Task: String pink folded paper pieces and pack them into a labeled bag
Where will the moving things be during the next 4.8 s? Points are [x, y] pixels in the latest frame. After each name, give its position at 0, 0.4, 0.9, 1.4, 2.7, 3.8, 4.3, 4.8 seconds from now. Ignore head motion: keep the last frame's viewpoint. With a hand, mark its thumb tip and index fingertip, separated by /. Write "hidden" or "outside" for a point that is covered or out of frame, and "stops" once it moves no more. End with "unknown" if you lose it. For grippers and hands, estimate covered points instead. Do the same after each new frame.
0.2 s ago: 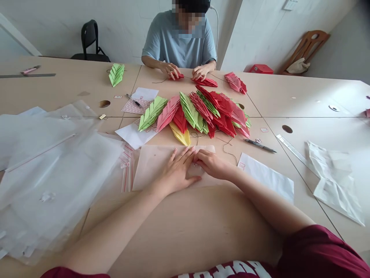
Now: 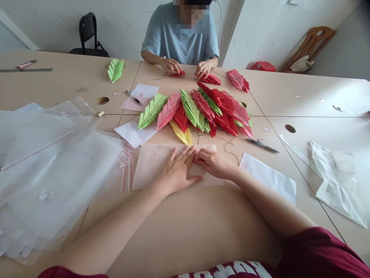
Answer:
right hand: [200, 162]/[197, 165] [199, 161]/[197, 164] [199, 162]/[198, 164] [195, 163]/[194, 161] [200, 163]/[199, 164] [261, 140]/[265, 141] unknown

